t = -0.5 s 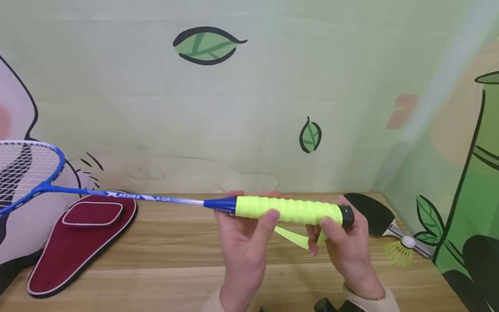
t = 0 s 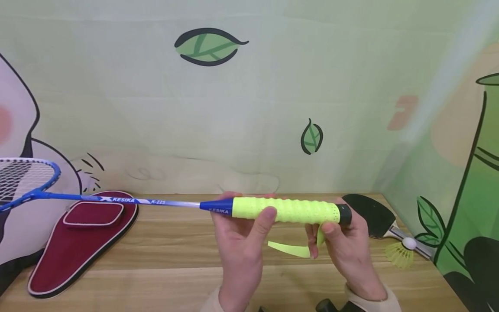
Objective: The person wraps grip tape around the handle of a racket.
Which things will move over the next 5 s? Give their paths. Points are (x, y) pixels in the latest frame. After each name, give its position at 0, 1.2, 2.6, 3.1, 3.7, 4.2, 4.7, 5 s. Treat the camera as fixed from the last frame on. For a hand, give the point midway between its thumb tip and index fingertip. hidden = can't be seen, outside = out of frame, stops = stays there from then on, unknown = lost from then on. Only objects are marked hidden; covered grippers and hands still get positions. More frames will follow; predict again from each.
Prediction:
neon yellow grip tape: (287, 211) (283, 211) (278, 209) stops
left hand: (256, 199) (252, 196) (246, 195) stops
right hand: (311, 216) (303, 213) (302, 212) (301, 205) (304, 207) (301, 210) stops

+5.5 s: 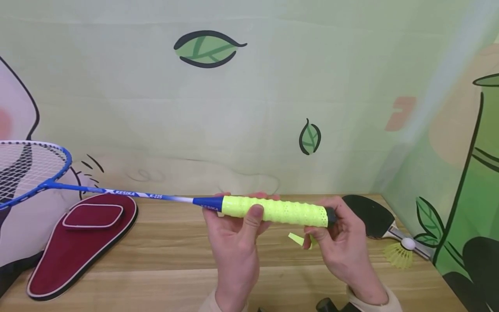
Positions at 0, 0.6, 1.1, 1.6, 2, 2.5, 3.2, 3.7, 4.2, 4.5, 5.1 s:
blue badminton racket: (178, 198) (177, 198) (177, 200) (183, 199) (185, 198) (184, 199) (182, 202) (182, 202) (181, 202) (182, 203) (181, 210)

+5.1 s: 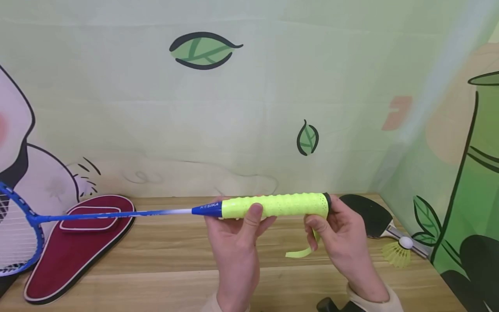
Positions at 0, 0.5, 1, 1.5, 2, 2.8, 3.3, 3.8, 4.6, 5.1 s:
blue badminton racket: (177, 211) (176, 213) (178, 209) (182, 200) (180, 202) (179, 207) (180, 206) (178, 204) stops
right hand: (299, 209) (302, 197) (303, 204) (307, 210) (306, 210) (306, 205) (304, 208) (305, 209) (300, 209) (299, 206)

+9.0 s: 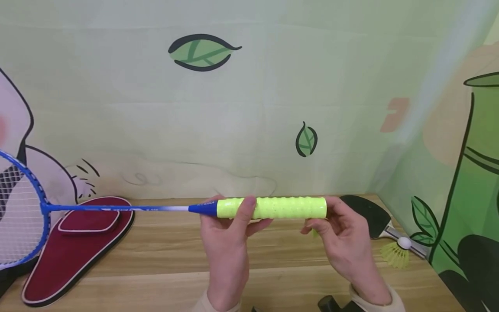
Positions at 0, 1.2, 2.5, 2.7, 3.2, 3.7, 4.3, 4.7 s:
blue badminton racket: (174, 208) (175, 204) (175, 203) (178, 200) (178, 204) (174, 202) (174, 200) (179, 196)

